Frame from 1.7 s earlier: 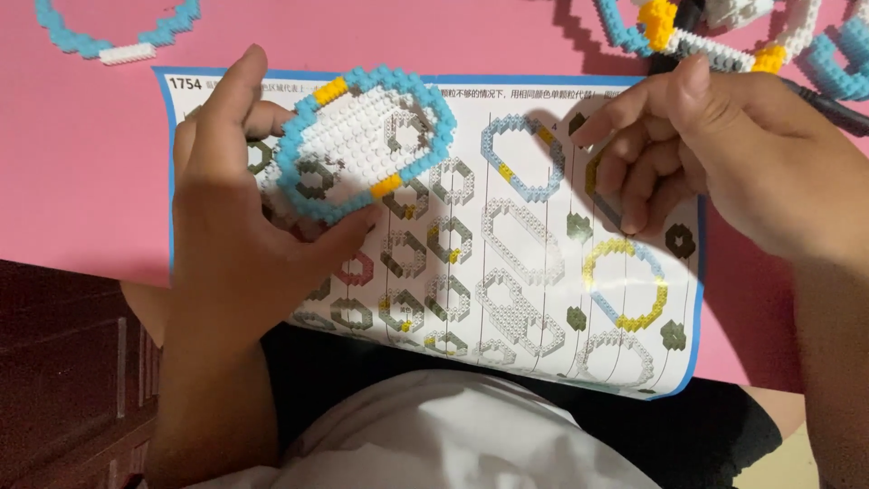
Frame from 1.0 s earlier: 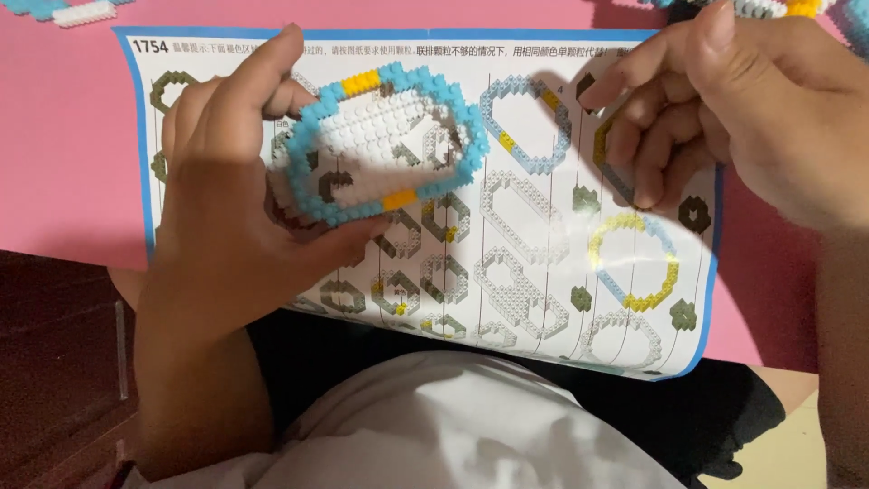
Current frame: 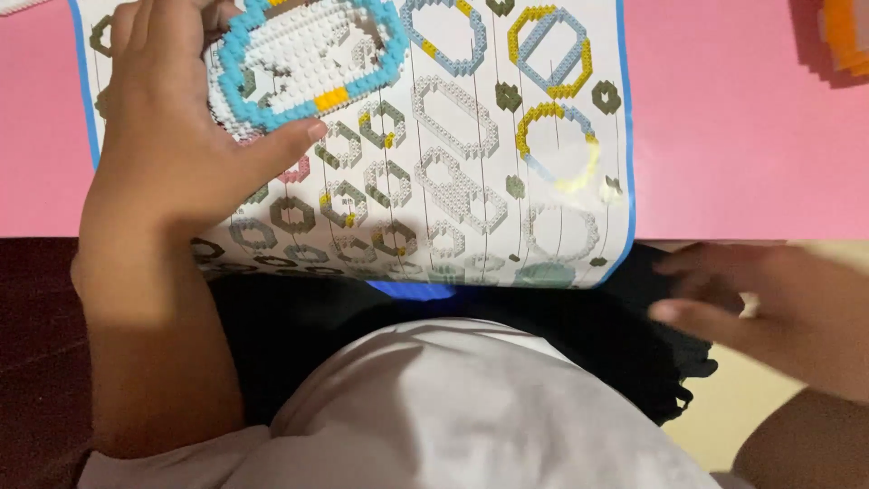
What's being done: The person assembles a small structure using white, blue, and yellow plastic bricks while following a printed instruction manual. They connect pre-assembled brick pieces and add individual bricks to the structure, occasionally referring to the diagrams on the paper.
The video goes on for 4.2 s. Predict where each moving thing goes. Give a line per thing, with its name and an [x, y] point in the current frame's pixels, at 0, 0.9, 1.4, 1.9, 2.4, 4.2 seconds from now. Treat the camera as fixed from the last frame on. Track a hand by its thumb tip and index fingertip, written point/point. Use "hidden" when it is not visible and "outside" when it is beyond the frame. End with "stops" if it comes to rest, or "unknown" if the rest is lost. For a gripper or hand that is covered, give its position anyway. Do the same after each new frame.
blue-bordered instruction sheet: [373, 129] [369, 160] [374, 158] [373, 170] [373, 163] [378, 155]
left hand: [310, 132]/outside [313, 131]/outside [314, 126]/outside [321, 127]/outside [320, 133]/outside [330, 133]/outside
right hand: [654, 312]/[654, 291] [602, 276]/[579, 249] [601, 282]/[574, 253] [609, 280]/[588, 278] [635, 259]/[624, 296] unknown

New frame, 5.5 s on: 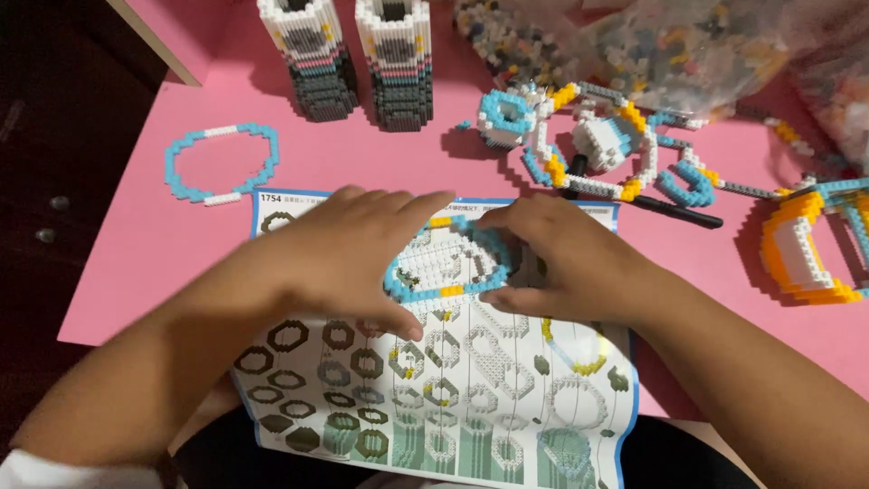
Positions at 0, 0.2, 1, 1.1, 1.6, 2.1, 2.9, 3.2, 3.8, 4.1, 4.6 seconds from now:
white brick assembly with blue and yellow oval rim: [448, 261] [449, 253] [438, 223] [437, 221] [431, 220] [421, 222] stops
left hand: [422, 341]/[452, 193] [432, 318]/[462, 185] [412, 279]/[444, 176] [421, 279]/[447, 176] [397, 266]/[446, 181] [389, 275]/[439, 169] [405, 279]/[442, 168] [419, 279]/[448, 168] [414, 269]/[438, 159] [416, 269]/[440, 160] [394, 267]/[423, 207]
right hand: [490, 305]/[477, 226] [488, 300]/[475, 227] [488, 269]/[475, 225] [486, 263]/[476, 231] [476, 259]/[469, 243] [456, 267]/[452, 249] [451, 265]/[444, 248] [452, 274]/[444, 252] [455, 277]/[443, 252] [466, 270]/[448, 252] [461, 269]/[445, 251]

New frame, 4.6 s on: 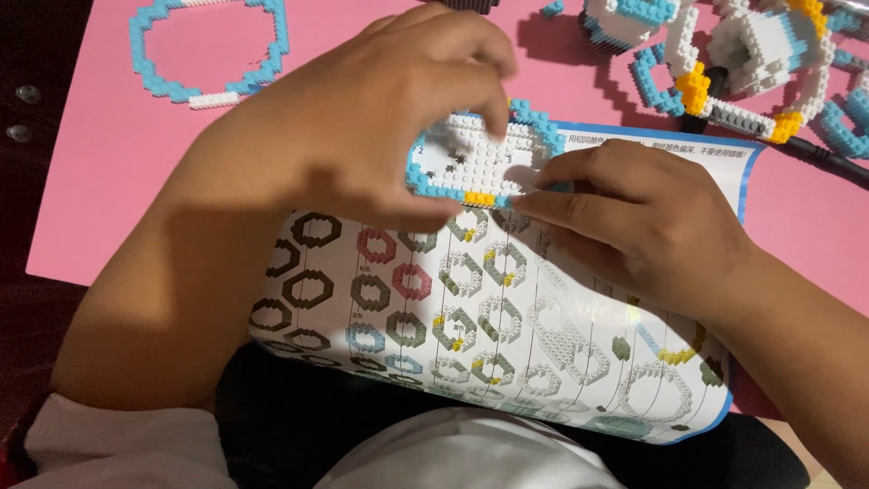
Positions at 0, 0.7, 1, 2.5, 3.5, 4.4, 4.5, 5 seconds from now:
white brick assembly with blue and yellow oval rim: [483, 156] [491, 155] [480, 153] [487, 142] [481, 136] stops
left hand: [452, 220]/[496, 134] [428, 202]/[438, 193] [404, 154]/[453, 150] [456, 190]/[454, 189] [445, 183]/[445, 183] [442, 185]/[449, 181] [449, 192]/[460, 168] [509, 197]/[568, 61]
right hand: [535, 225]/[520, 200] [532, 218]/[515, 202] [534, 216]/[515, 199] [626, 210]/[587, 180] [597, 228]/[548, 185] [635, 204]/[562, 169] [635, 199]/[562, 166] [634, 196]/[565, 152]

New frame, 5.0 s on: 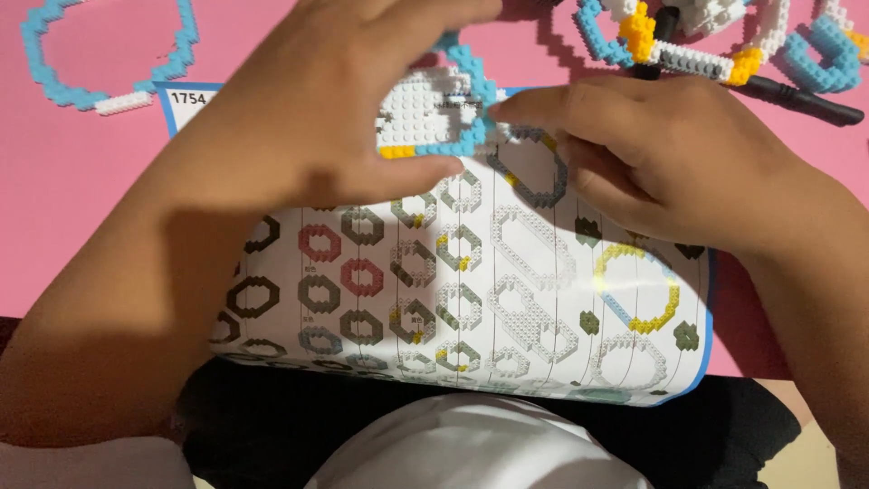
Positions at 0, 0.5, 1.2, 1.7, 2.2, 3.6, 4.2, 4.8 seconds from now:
white brick assembly with blue and yellow oval rim: [414, 106] [417, 99] [417, 101] [413, 100] [411, 106] [433, 134] [432, 137] [408, 116]
left hand: [452, 173]/[491, 12] [447, 156]/[477, 20] [439, 159]/[386, 76] [442, 159]/[454, 19] [440, 163]/[490, 7] [459, 192]/[495, 50] [455, 193]/[498, 63] [335, 99]/[356, 66]
right hand: [587, 158]/[508, 117] [573, 134]/[519, 100] [578, 139]/[516, 108] [579, 138]/[517, 110] [585, 135]/[517, 113] [573, 144]/[508, 134] [576, 142]/[504, 134] [578, 144]/[512, 125]

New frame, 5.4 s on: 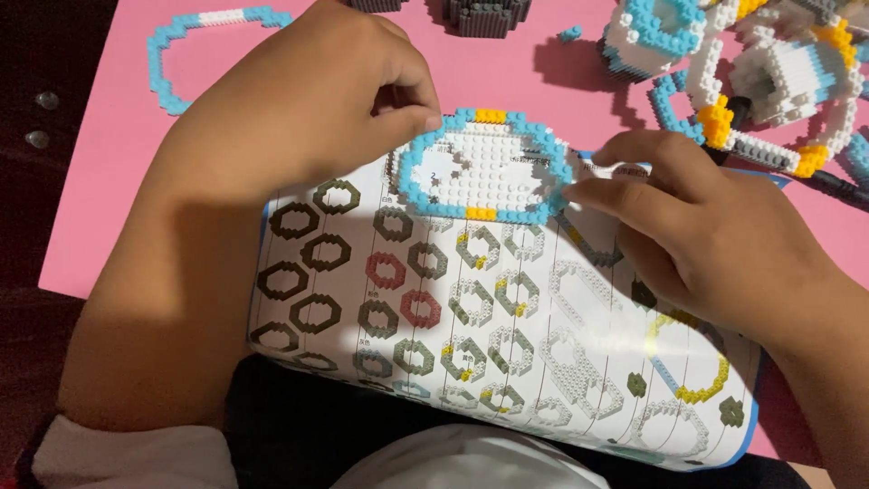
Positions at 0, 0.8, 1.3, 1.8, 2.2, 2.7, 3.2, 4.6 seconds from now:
white brick assembly with blue and yellow oval rim: [482, 166] [482, 168] [487, 171] [493, 176] [506, 194] [636, 286] [641, 209] [762, 322]
blue-bordered instruction sheet: [500, 288] [500, 288] [500, 288] [500, 288] [500, 288] [500, 288] [500, 288] [468, 355]
left hand: [422, 114]/[414, 134] [446, 105]/[397, 144] [393, 148]/[404, 161] [446, 154]/[439, 124] [455, 176]/[450, 143] [592, 241]/[609, 178] [515, 183]/[515, 119] [590, 206]/[513, 236]
right hand: [636, 213]/[584, 188] [642, 230]/[584, 190] [632, 232]/[583, 200] [629, 233]/[590, 202] [596, 254]/[601, 210] [677, 260]/[646, 258] [711, 203]/[687, 223] [519, 409]/[525, 403]

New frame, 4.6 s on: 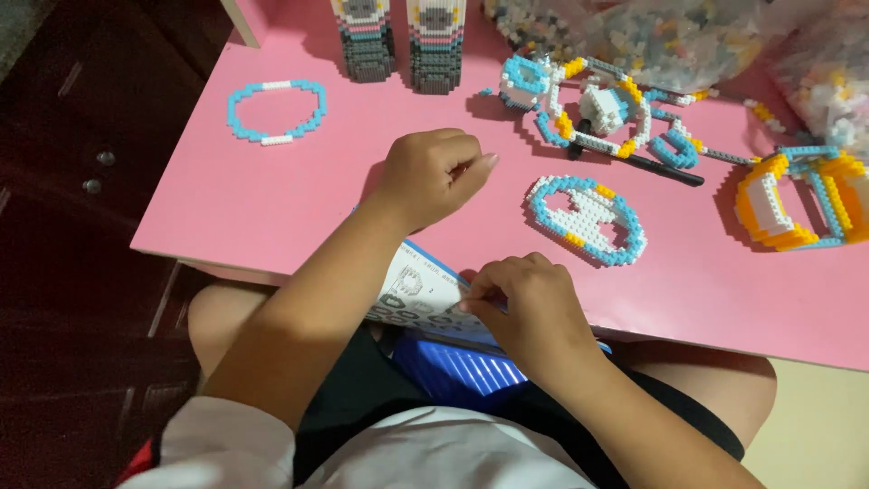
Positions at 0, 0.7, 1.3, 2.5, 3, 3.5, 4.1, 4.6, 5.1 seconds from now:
blue-bordered instruction sheet: [434, 299] [457, 302] [398, 252] [425, 254] [426, 243] [418, 286] [401, 279] [404, 248] [450, 256]
blue brick ring with white segments: [277, 111] [277, 111] [277, 111] [277, 111] [277, 111] [277, 111] [277, 111] [288, 103] [345, 97]
white brick cylinder with blue top: [524, 82] [524, 82] [524, 82] [524, 82] [524, 82] [524, 82] [524, 82] [524, 82] [606, 138]
white, grey and yellow brick ring: [599, 107] [599, 107] [599, 107] [599, 107] [599, 107] [599, 107] [599, 107] [599, 107] [683, 175]
left hand: [486, 153]/[449, 177] [435, 263]/[425, 249] [360, 164]/[386, 156] [443, 277]/[431, 207] [396, 379]/[437, 293] [354, 424]/[427, 351] [365, 280]/[328, 210] [382, 226]/[360, 160] [432, 227]/[423, 157]
right hand: [466, 305]/[469, 299] [484, 262]/[491, 212] [604, 281]/[604, 221] [560, 361]/[535, 342] [560, 343]/[540, 366] [533, 287]/[544, 215] [448, 264]/[432, 184] [466, 235]/[462, 154] [507, 253]/[521, 176]

